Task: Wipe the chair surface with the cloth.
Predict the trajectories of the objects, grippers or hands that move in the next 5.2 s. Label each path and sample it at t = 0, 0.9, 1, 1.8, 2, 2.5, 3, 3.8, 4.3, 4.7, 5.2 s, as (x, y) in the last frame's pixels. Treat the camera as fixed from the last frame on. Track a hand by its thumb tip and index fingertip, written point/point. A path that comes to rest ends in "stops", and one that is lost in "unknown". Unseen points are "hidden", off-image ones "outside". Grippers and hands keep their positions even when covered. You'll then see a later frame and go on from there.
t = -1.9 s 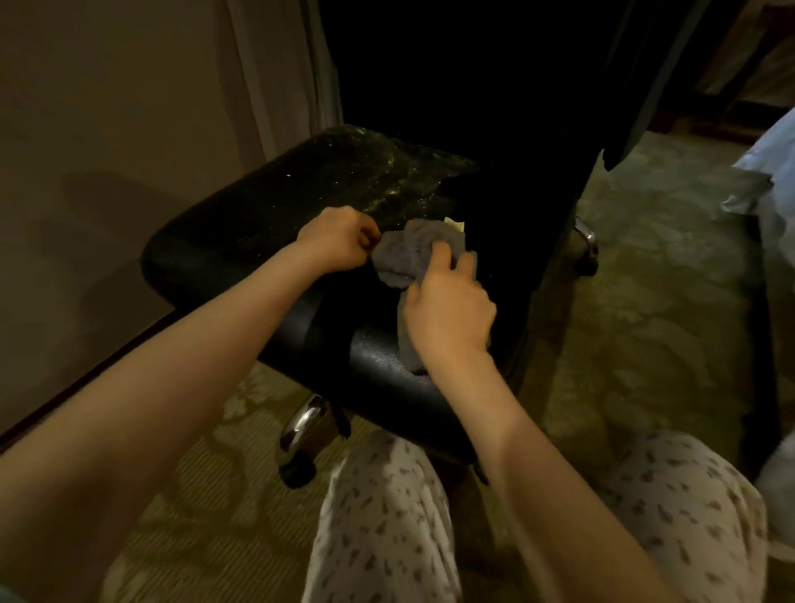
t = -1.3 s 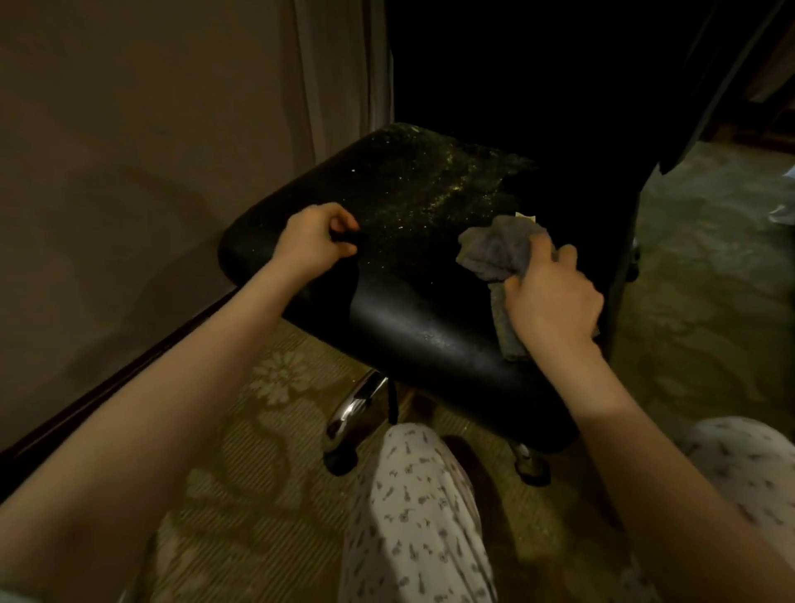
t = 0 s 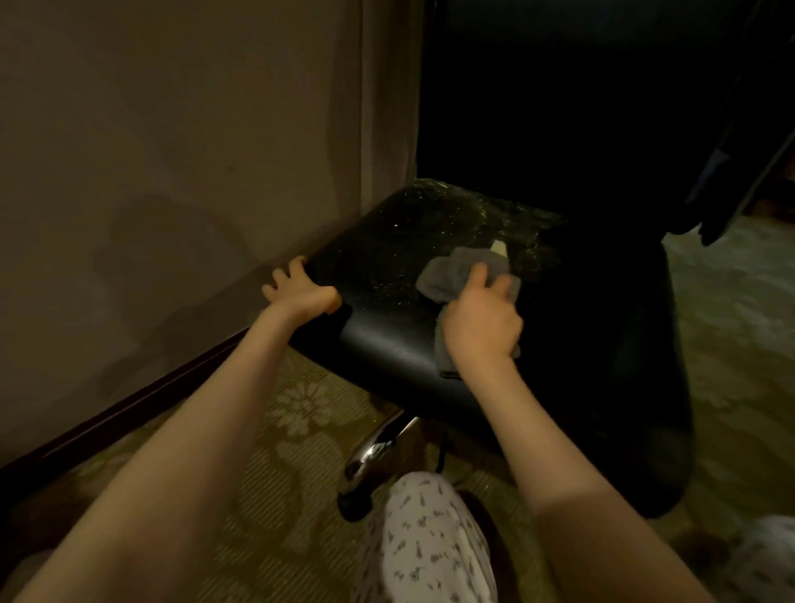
gray cloth with white tag: (466, 288) (355, 254) (331, 252) (267, 268) (268, 250) (351, 251) (313, 296) (336, 262) (440, 218) (476, 282) (518, 244)
left hand: (328, 299)/(304, 259) (281, 322)/(266, 282) (284, 319)/(261, 281) (273, 308)/(248, 292) (231, 309)/(219, 283) (296, 296)/(268, 263) (289, 300)/(269, 284) (270, 311)/(258, 283) (390, 262)/(374, 237) (421, 295)/(403, 280) (425, 298)/(404, 285)
right hand: (461, 298)/(482, 267) (348, 256)/(362, 232) (324, 252)/(340, 230) (265, 267)/(275, 241) (276, 235)/(283, 213) (362, 246)/(347, 217) (321, 302)/(298, 265) (354, 250)/(329, 235) (458, 206)/(437, 179) (488, 266)/(463, 253) (534, 229)/(506, 210)

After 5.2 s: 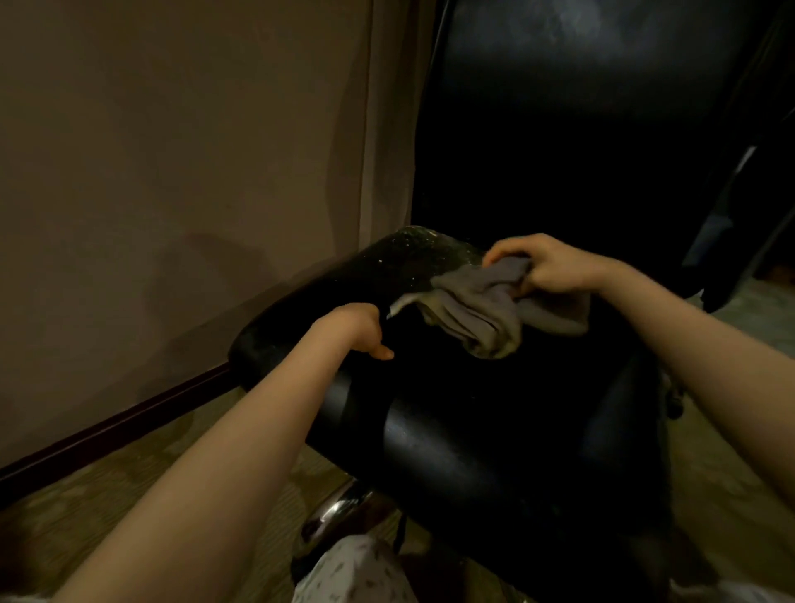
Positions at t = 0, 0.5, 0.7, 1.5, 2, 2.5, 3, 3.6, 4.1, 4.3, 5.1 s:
gray cloth with white tag: (493, 305) (436, 317) (443, 299) (427, 318) (555, 335) (453, 311) (584, 391) (504, 299) (537, 349) (490, 316) (583, 331)
left hand: (392, 353)/(376, 336) (410, 355)/(391, 340) (412, 354)/(388, 330) (388, 326)/(385, 332) (400, 323)/(398, 324) (415, 348)/(406, 345) (434, 350)/(414, 342) (433, 361)/(407, 348) stops
right hand: (510, 290)/(482, 269) (434, 300)/(423, 288) (470, 279)/(443, 262) (423, 296)/(408, 285) (551, 315)/(524, 311) (459, 296)/(441, 284) (574, 365)/(549, 365) (525, 280)/(504, 263) (544, 333)/(525, 323) (508, 304)/(490, 277) (601, 333)/(594, 298)

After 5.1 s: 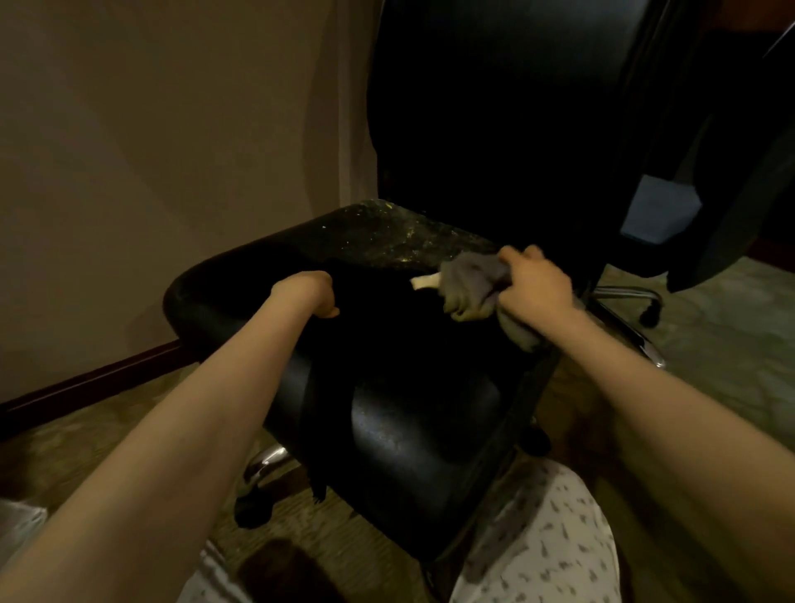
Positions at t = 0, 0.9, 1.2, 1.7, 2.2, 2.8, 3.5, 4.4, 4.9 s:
gray cloth with white tag: (484, 290) (516, 265) (435, 233) (468, 243) (421, 208) (401, 231) (388, 234) (433, 305) (406, 311)
left hand: (334, 313)/(325, 304) (388, 308)/(372, 301) (386, 310)/(378, 303) (389, 310)/(379, 304) (384, 304)/(376, 302) (383, 306)/(375, 302) (359, 296)/(357, 280) (408, 316)/(408, 281) (401, 324)/(386, 284)
right hand: (499, 291)/(498, 257) (520, 251)/(536, 234) (443, 220)/(449, 219) (474, 235)/(482, 238) (429, 185)/(432, 186) (407, 210)/(417, 206) (393, 216)/(407, 213) (439, 324)/(426, 267) (434, 311)/(388, 279)

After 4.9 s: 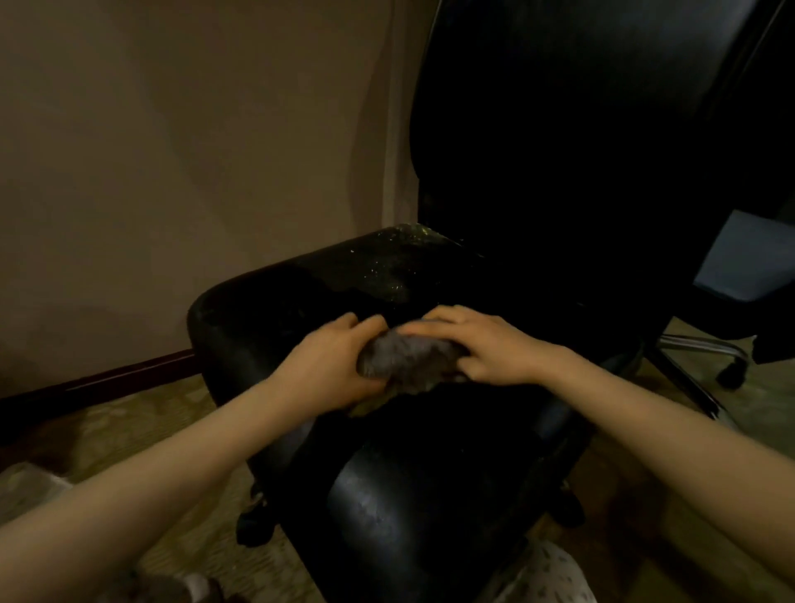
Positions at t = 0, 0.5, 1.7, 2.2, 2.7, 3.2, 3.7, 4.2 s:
gray cloth with white tag: (410, 361) (479, 437) (534, 325) (388, 251) (389, 292) (344, 230) (334, 294) (306, 233)
left hand: (399, 378)/(393, 328) (456, 466)/(456, 412) (518, 328)/(521, 289) (384, 251)/(381, 234) (369, 293)/(388, 268) (337, 234)/(335, 215) (314, 293)/(333, 278) (290, 238)/(293, 220)
right hand: (444, 361)/(395, 322) (504, 453)/(459, 399) (560, 313)/(520, 301) (407, 248)/(393, 229) (406, 291)/(384, 280) (360, 232)/(350, 208) (361, 294)/(339, 279) (324, 236)/(315, 214)

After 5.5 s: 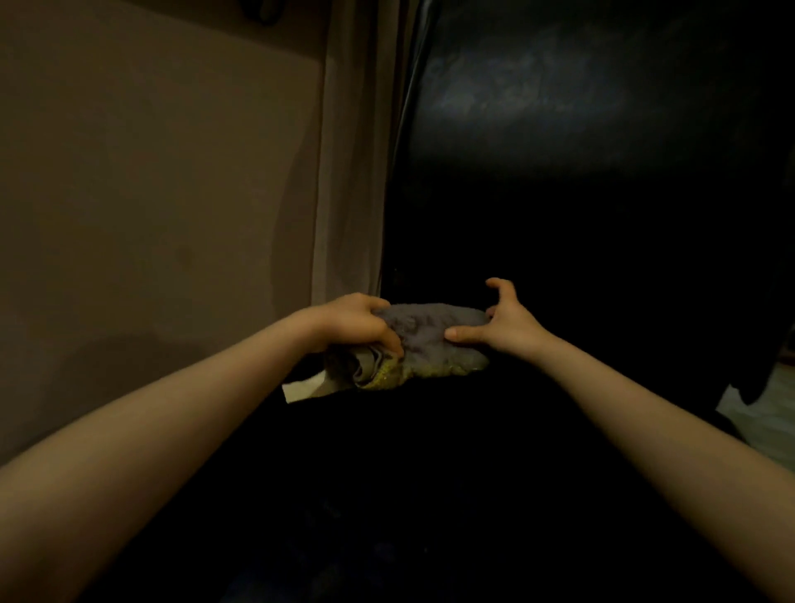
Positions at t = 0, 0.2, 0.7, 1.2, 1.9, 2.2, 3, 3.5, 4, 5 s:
gray cloth with white tag: (415, 342) (454, 305) (510, 305) (475, 320) (431, 306) (377, 304) (373, 300) (349, 308) (352, 320) (352, 299)
left hand: (398, 345)/(407, 329) (436, 314)/(450, 287) (423, 262)/(401, 273) (346, 359)/(322, 339) (343, 358)/(324, 344) (347, 362)/(325, 344) (346, 361)/(321, 349) (349, 365)/(331, 347) (347, 361)/(331, 345) (249, 335)/(256, 334)
right hand: (441, 328)/(488, 276) (472, 270)/(467, 285) (493, 262)/(507, 269) (455, 311)/(458, 305) (411, 293)/(414, 289) (356, 295)/(361, 295) (356, 281)/(359, 275) (331, 290)/(334, 296) (330, 298)/(327, 299) (334, 270)/(340, 264)

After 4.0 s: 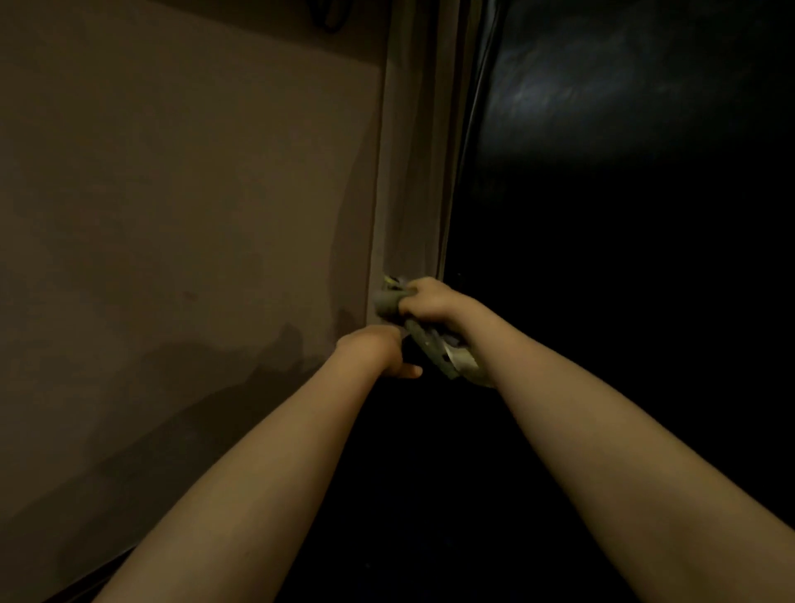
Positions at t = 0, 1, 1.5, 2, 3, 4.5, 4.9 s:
gray cloth with white tag: (422, 329) (422, 307) (343, 338) (336, 358) (433, 460) (503, 458) outside
left hand: (420, 373)/(400, 356) (323, 345)/(328, 344) (300, 363)/(300, 372) (275, 324)/(269, 328) (284, 334)/(298, 349) (502, 554)/(431, 457) outside
right hand: (400, 307)/(396, 308) (406, 277)/(408, 271) (332, 299)/(335, 299) (306, 327)/(318, 325) (396, 455)/(333, 429) (556, 474)/(478, 414) outside

